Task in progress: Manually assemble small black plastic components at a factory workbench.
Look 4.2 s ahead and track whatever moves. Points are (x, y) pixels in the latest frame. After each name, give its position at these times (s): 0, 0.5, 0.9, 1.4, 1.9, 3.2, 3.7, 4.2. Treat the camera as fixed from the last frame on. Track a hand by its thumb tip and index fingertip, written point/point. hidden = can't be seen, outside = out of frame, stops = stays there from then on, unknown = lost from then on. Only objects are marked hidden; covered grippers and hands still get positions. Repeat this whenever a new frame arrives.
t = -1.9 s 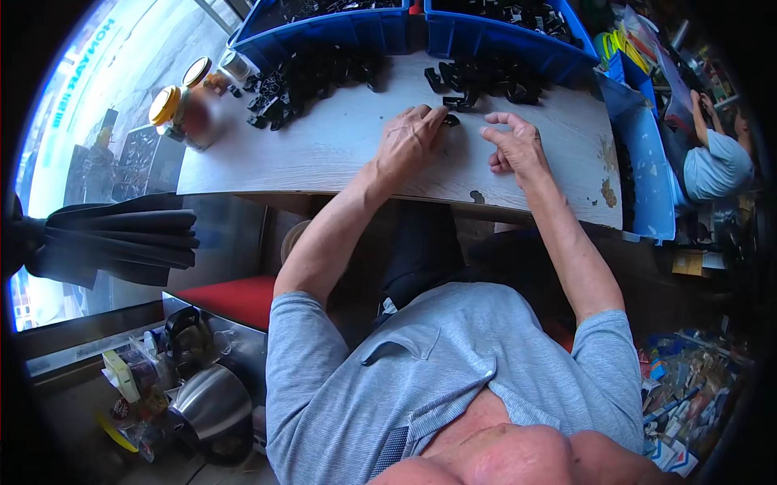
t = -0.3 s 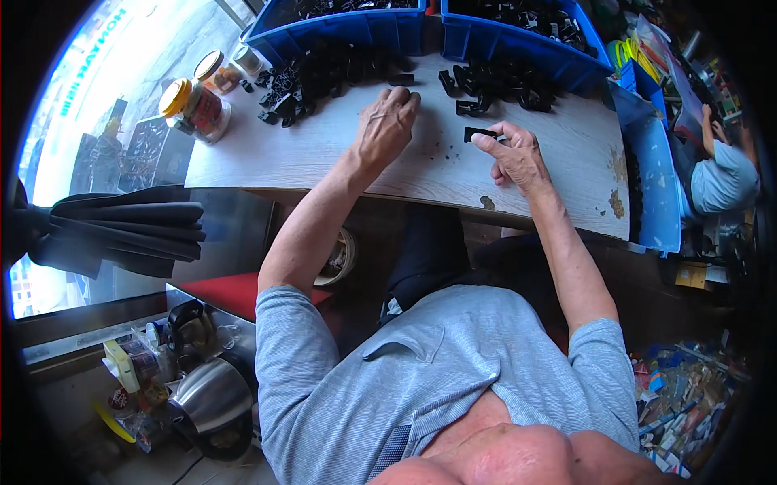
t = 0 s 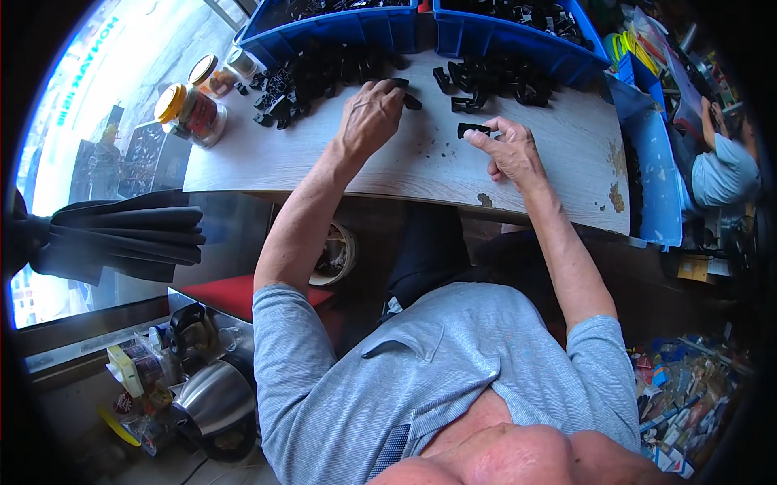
black plastic rectangular housing: (474, 131) (471, 131) (470, 131) (470, 131) (471, 130) (577, 131) (618, 139) (618, 139)
black plastic lever insert: (412, 102) (418, 105) (434, 119) (455, 126) (462, 124) hidden hidden hidden
black plastic lever insert: (398, 82) (398, 82) (398, 82) (398, 82) (398, 82) (398, 91) (418, 96) (413, 97)
black plastic rectangular housing: hidden hidden hidden hidden hidden (478, 99) (482, 98) (493, 105)
left hand: (396, 101)/(401, 93) (411, 112)/(409, 103) (432, 130)/(425, 122) (447, 133)/(451, 119) (452, 133)/(464, 118) (391, 93)/(384, 93) (404, 109)/(410, 92) (404, 101)/(407, 83)
right hand: (467, 131)/(481, 136) (464, 134)/(477, 130) (463, 135)/(475, 130) (466, 139)/(473, 133) (469, 139)/(473, 130) (576, 121)/(578, 125) (480, 93)/(494, 104) (496, 103)/(499, 114)

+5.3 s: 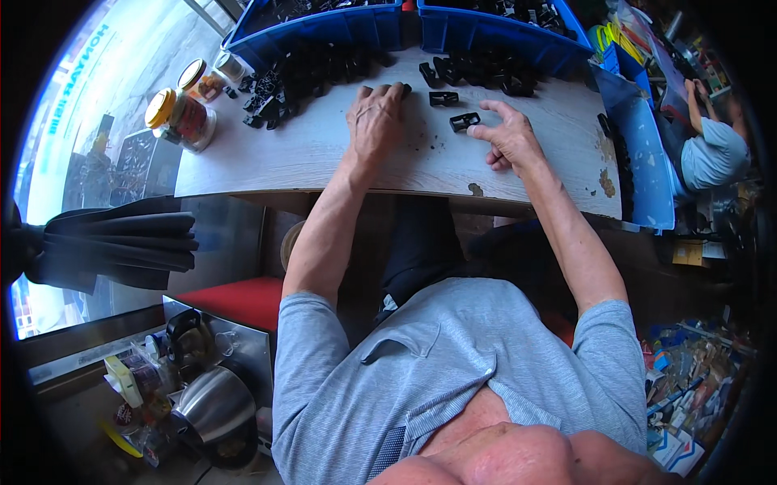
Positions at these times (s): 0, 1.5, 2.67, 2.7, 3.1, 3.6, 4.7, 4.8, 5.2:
black plastic rectangular housing: (465, 121) (464, 128) (600, 117) stops
black plastic rectangular housing: hidden hidden hidden hidden (519, 87) (513, 108) (502, 117) stops
black plastic lever insert: hidden hidden (403, 78) (404, 77) (412, 81) (411, 84) (408, 94) stops
left hand: (399, 102)/(400, 83) (416, 98)/(433, 79) (395, 85)/(398, 78) (396, 86)/(400, 77) (400, 90)/(405, 84) (401, 89)/(406, 81) (403, 87)/(402, 81) (408, 94)/(405, 86) (407, 93)/(399, 90)
right hand: (470, 127)/(480, 107) (470, 137)/(471, 127) (557, 108)/(565, 102) (552, 107)/(560, 99) (520, 93)/(527, 89) (516, 105)/(523, 118) (507, 122)/(508, 102) (506, 124)/(506, 103) (502, 125)/(505, 113)

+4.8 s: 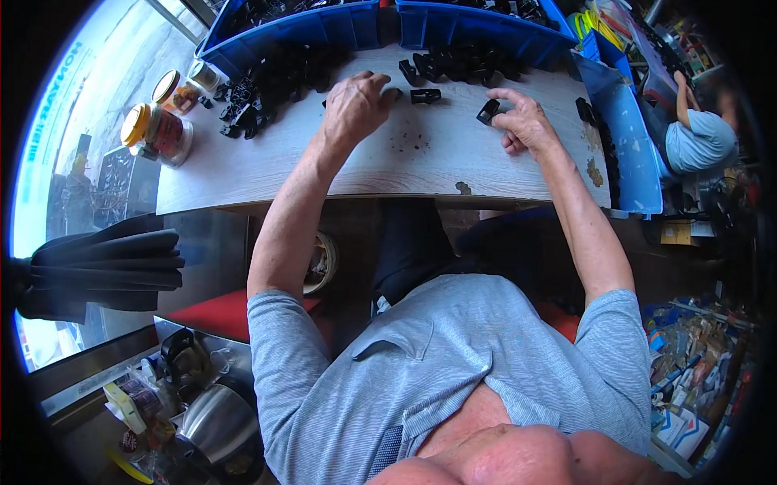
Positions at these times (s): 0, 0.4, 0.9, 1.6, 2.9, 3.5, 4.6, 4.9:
black plastic rectangular housing: (425, 96) (425, 96) (425, 96) (425, 96) (425, 96) (425, 96) (451, 108) (509, 105)
black plastic rectangular housing: (488, 112) (483, 110) (479, 117) (473, 120) (476, 120) (546, 105) (559, 112) (559, 112)
black plastic lever insert: hidden hidden (337, 96) (337, 96) (342, 93) (427, 86) hidden hidden
left hand: (388, 92)/(385, 84) (388, 92)/(379, 88) (386, 95)/(387, 84) (394, 100)/(397, 87) (345, 105)/(339, 90) (415, 94)/(423, 78) (365, 116)/(379, 85) (329, 131)/(332, 106)
right hand: (491, 118)/(489, 96) (487, 119)/(489, 106) (481, 126)/(483, 114) (477, 129)/(480, 118) (474, 128)/(481, 118) (543, 107)/(547, 107) (451, 118)/(457, 106) (504, 110)/(511, 105)

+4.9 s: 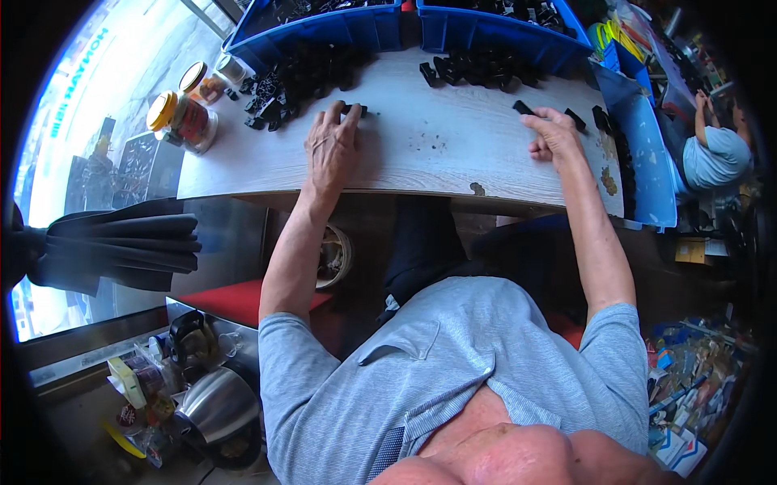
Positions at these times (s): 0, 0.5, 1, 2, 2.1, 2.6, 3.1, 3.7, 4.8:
black plastic lever insert: (354, 110) (400, 102) (394, 99) (382, 94) (381, 93) (417, 104) (424, 100) (429, 110) hidden
black plastic rectangular housing: hidden (428, 75) (428, 75) (412, 70) (412, 79) (432, 108) (433, 108) stops
left hand: (349, 129)/(353, 105) (404, 126)/(407, 119) (396, 126)/(404, 101) (388, 105)/(380, 90) (387, 105)/(381, 89) (412, 114)/(418, 97) (414, 109)/(424, 95) (420, 118)/(433, 102) (418, 129)/(432, 106)
right hand: (521, 116)/(528, 111) (582, 112)/(588, 115) (435, 89)/(450, 79) (421, 75)/(431, 71) (421, 80)/(429, 82) (438, 106)/(436, 106) (438, 106)/(438, 102) (442, 120)/(438, 106) (441, 122)/(434, 107)

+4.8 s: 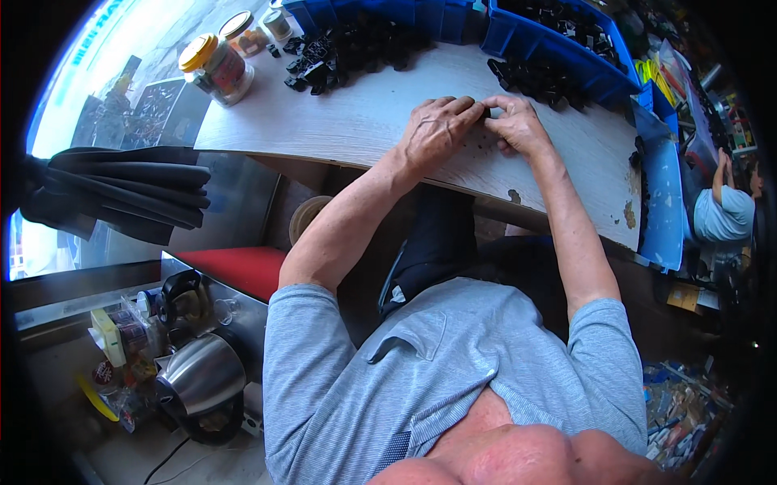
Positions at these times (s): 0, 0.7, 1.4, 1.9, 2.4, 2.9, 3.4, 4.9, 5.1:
black plastic rectangular housing: (487, 113) (484, 114) (479, 110) (499, 112) (627, 142) (635, 146) stops
black plastic lever insert: hidden hidden hidden (436, 82) (443, 94) (465, 98) (473, 109) hidden hidden
black plastic rectangular housing: hidden hidden hidden hidden (570, 101) (569, 99) (564, 111) (546, 134) (543, 131)
left hand: (464, 125)/(483, 105) (459, 124)/(477, 105) (416, 71)/(414, 55) (424, 101)/(436, 79) (432, 97)/(442, 87) (456, 95)/(453, 88) (464, 116)/(473, 102) (528, 140)/(545, 127) (517, 121)/(523, 102)
right hand: (485, 123)/(480, 107) (482, 123)/(475, 105) (477, 122)/(484, 110) (496, 120)/(501, 115) (617, 138)/(618, 140) (571, 100)/(574, 101) (566, 120)/(569, 122) (542, 142)/(540, 128) (544, 139)/(547, 130)

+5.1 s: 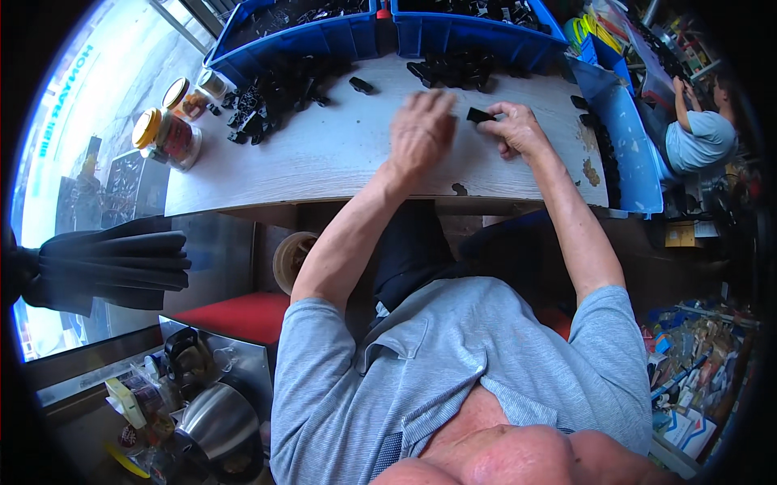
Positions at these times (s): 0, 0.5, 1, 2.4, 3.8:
black plastic lever insert: (362, 85) (367, 80) (389, 77) (482, 99) hidden
black plastic rectangular housing: (481, 116) (575, 114) hidden hidden hidden
black plastic rectangular housing: (518, 73) (518, 73) (529, 73) (492, 105) (490, 110)
left hand: (448, 115)/(448, 95) (381, 97)/(372, 84) (386, 90)/(386, 81) (473, 105)/(478, 92) (460, 115)/(472, 95)
right hand: (483, 125)/(485, 114) (572, 102)/(578, 103) (518, 76)/(529, 68) (494, 113)/(490, 100) (491, 114)/(490, 108)

